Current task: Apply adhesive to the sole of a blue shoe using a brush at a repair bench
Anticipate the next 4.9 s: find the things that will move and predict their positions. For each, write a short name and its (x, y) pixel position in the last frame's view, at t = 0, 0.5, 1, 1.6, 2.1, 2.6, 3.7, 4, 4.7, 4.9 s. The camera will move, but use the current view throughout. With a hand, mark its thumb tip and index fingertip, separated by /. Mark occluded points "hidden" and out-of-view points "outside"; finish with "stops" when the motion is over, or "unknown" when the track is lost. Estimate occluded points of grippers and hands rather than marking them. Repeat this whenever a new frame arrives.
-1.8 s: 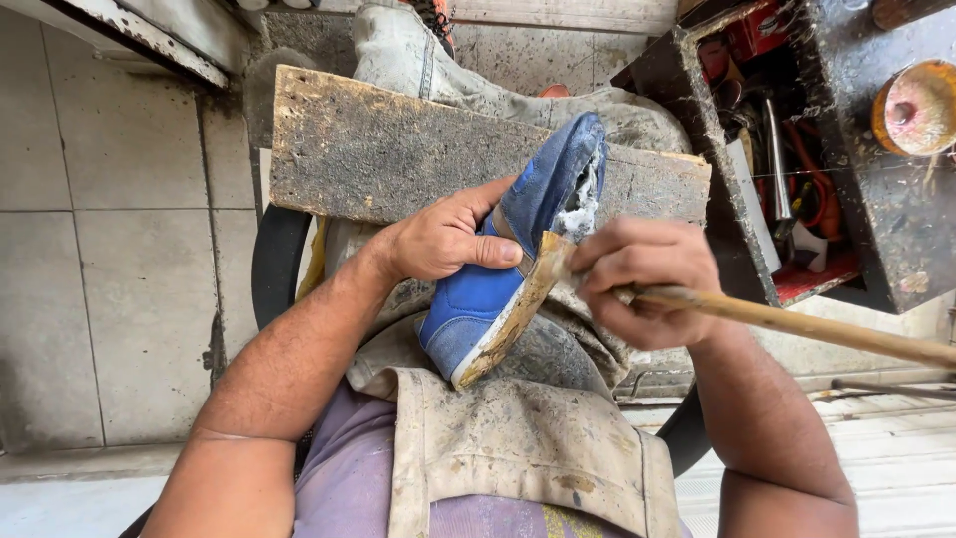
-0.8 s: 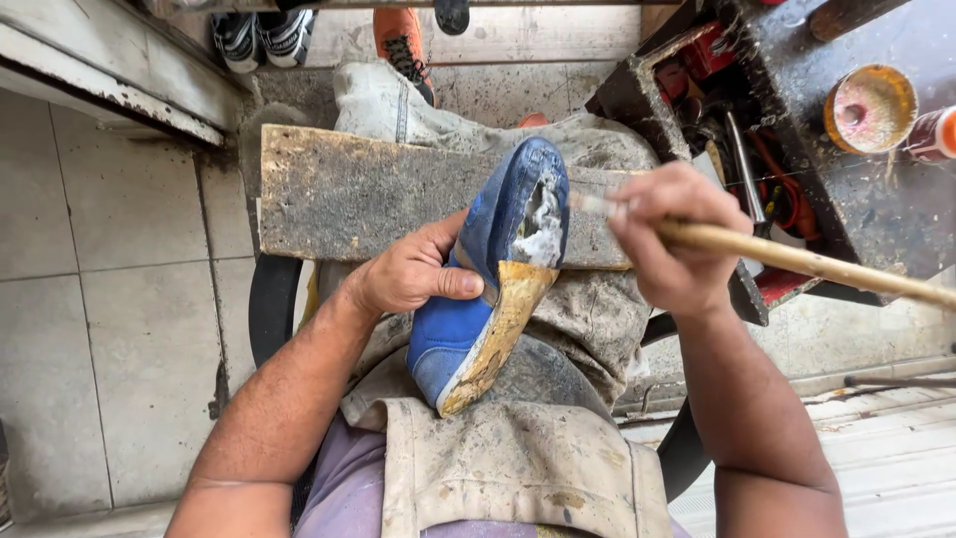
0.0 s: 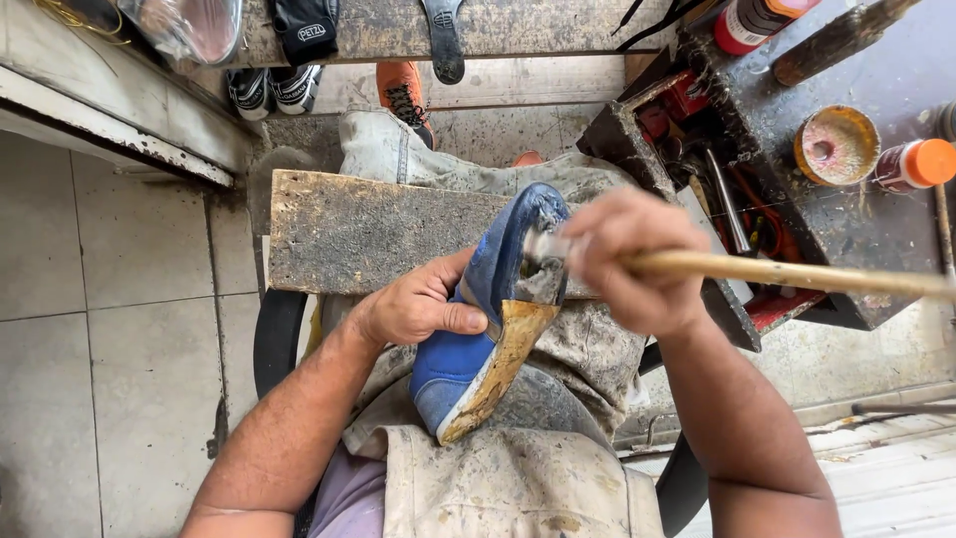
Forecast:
blue shoe: (496, 315) (499, 318) (500, 310) (493, 302) (500, 293) stops
long wooden-handled brush: (747, 269) (745, 232) (695, 317) outside outside (761, 256) (675, 293) (657, 383) (710, 382) (721, 375)
left hand: (496, 327)/(521, 281) (508, 328)/(534, 279) (495, 317)/(529, 264) (473, 313)/(493, 255) (488, 300)/(501, 248) (474, 310)/(487, 253) (481, 323)/(505, 260) (484, 322)/(494, 250) stops
right hand: (574, 259)/(588, 259) (585, 247)/(610, 250) (547, 346)/(552, 348) (885, 156)/(897, 141) (896, 136)/(907, 142) (757, 257)/(755, 242) (562, 302)/(580, 299) (534, 378)/(553, 381) (587, 315)/(595, 335) (595, 314)/(606, 329)

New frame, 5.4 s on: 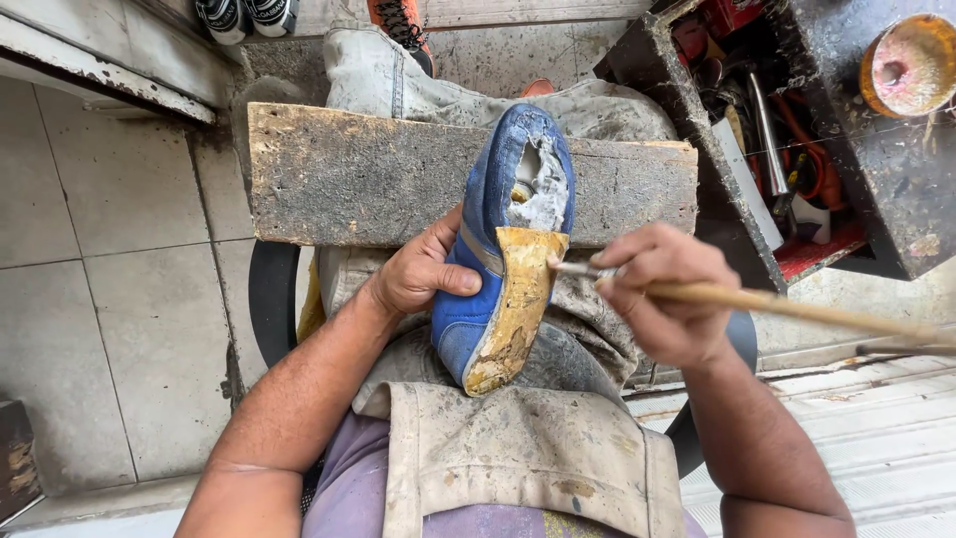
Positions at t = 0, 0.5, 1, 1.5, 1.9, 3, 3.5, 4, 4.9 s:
blue shoe: (505, 251) (514, 255) (515, 254) (515, 248) (533, 267) (519, 257) (527, 249) stops
long wooden-handled brush: (762, 302) (748, 260) (696, 308) (719, 270) outside (906, 127) (693, 294) (704, 301) (694, 311)
left hand: (483, 287)/(500, 206) (490, 296)/(512, 216) (495, 285)/(511, 211) (495, 284)/(510, 204) (498, 313)/(523, 214) (472, 268)/(486, 222) (480, 269)/(485, 220) stops
right hand: (600, 273)/(627, 285) (610, 257)/(634, 264) (559, 322)/(585, 328) (587, 292)/(618, 307) (946, 120)/outside (933, 131)/(929, 144) (571, 292)/(601, 292) (564, 296)/(591, 307) (552, 305)/(582, 311)

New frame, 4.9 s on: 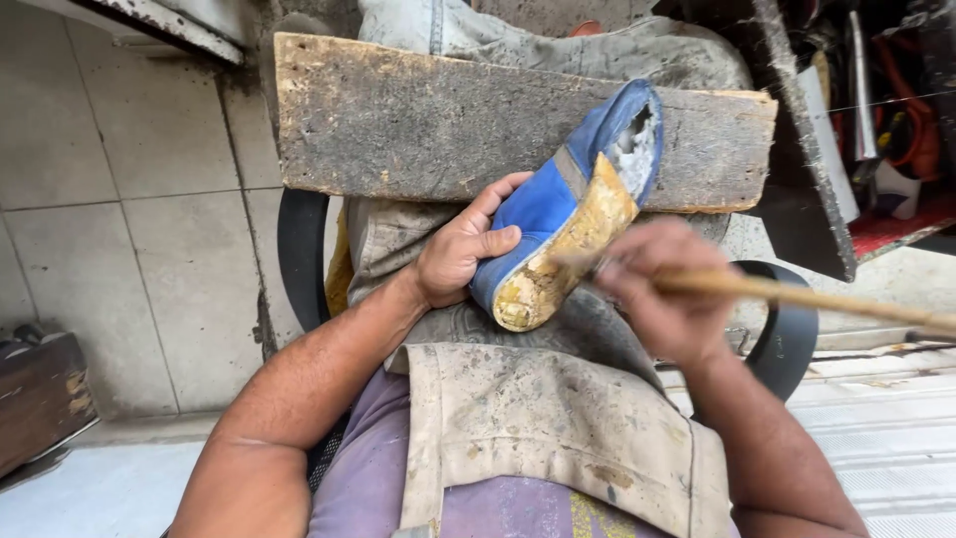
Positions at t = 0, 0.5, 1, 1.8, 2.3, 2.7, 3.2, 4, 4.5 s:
blue shoe: (572, 208) (566, 213) (562, 187) (553, 176) (609, 188) (607, 188) (613, 178) (605, 167) (609, 177)
long wooden-handled brush: (762, 290) (852, 277) outside outside (821, 276) (820, 294) (817, 281) (800, 302) (866, 244)
left hand: (521, 228)/(529, 174) (515, 225)/(527, 174) (471, 274)/(503, 147) (511, 256)/(480, 144) (570, 267)/(546, 171) (576, 256)/(558, 173) (578, 254)/(561, 171) (568, 244)/(553, 173) (568, 249)/(557, 179)
right hand: (595, 273)/(629, 281) (620, 250)/(652, 258) outside outside (650, 249)/(698, 236) (634, 269)/(679, 259) (638, 259)/(686, 253) (628, 291)/(669, 292) (691, 192)/(729, 204)

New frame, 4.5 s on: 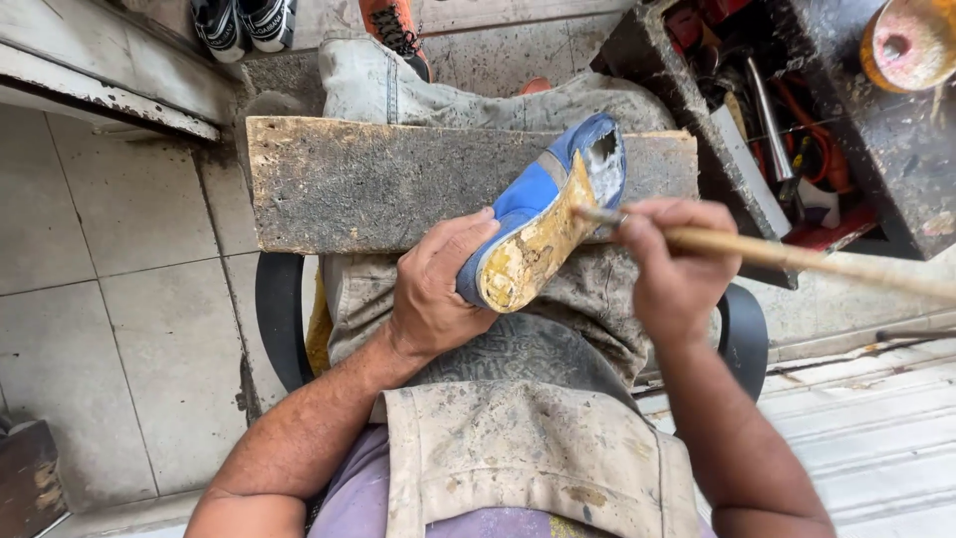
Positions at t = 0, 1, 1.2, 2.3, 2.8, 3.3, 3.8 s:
blue shoe: (547, 215) (540, 215) (545, 212) (513, 158) (490, 176) (491, 181) (488, 185)
long wooden-handled brush: (769, 253) (748, 243) (708, 324) outside outside outside outside
left hand: (520, 282)/(501, 221) (509, 284)/(495, 226) (518, 291)/(498, 225) (454, 98)/(483, 40) (440, 42)/(501, 29) (442, 34)/(504, 40) (446, 49)/(493, 38)
right hand: (620, 222)/(654, 229) (599, 225)/(634, 225) (534, 300)/(571, 300) (954, 30)/outside outside outside outside

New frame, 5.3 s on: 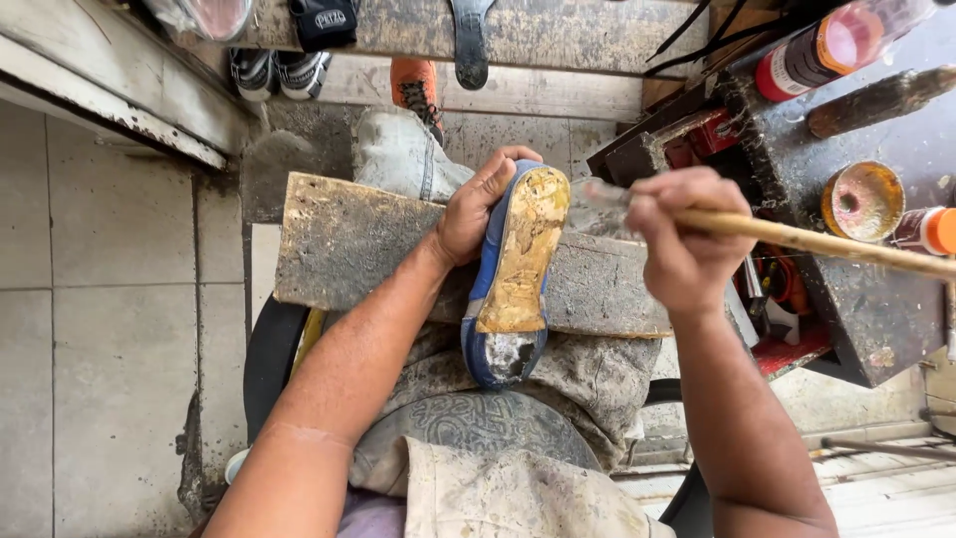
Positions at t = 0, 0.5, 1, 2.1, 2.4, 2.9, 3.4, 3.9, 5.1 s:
blue shoe: (517, 273) (518, 268) (520, 270) (521, 264) (521, 268) (517, 269) (518, 272) (518, 273) (527, 305)
long wooden-handled brush: (777, 233) (761, 186) (687, 289) (631, 392) (676, 361) (732, 211) (754, 200) (724, 336) (806, 295)
left hand: (513, 159)/(540, 157) (519, 157)/(546, 156) (512, 161)/(538, 157) (514, 163)/(539, 165) (516, 162)/(541, 162) (522, 161)/(543, 156) (520, 166)/(546, 162) (509, 162)/(534, 155) (474, 378)/(470, 315)
right hand: (625, 207)/(653, 214) (599, 179)/(626, 185) (530, 300)/(552, 297) (535, 308)/(538, 321) (555, 267)/(560, 279) (584, 180)/(599, 193) (616, 186)/(640, 188) (577, 342)/(582, 353) (636, 271)/(653, 275)

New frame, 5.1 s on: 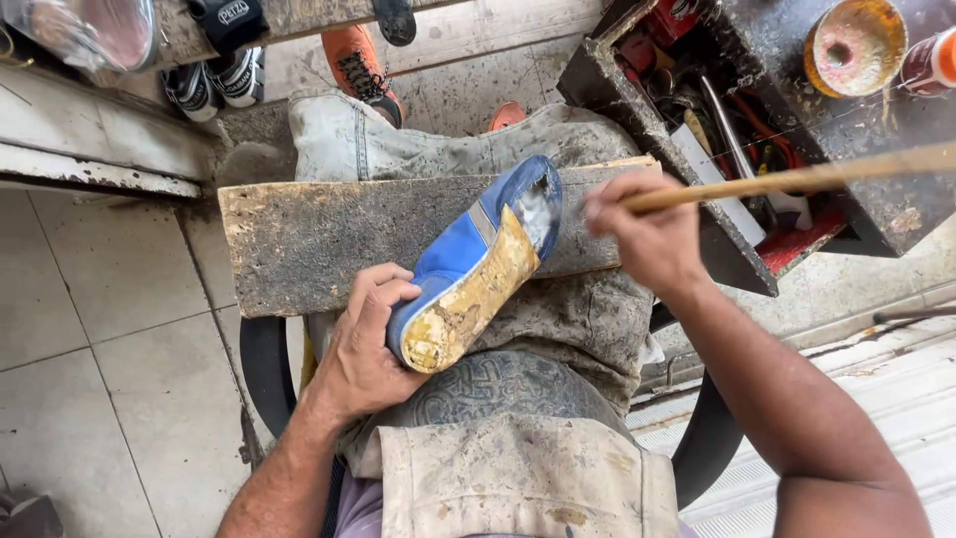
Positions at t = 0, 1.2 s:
long wooden-handled brush: (777, 181) (658, 298)
right hand: (590, 200)/(608, 200) (514, 294)/(542, 298)

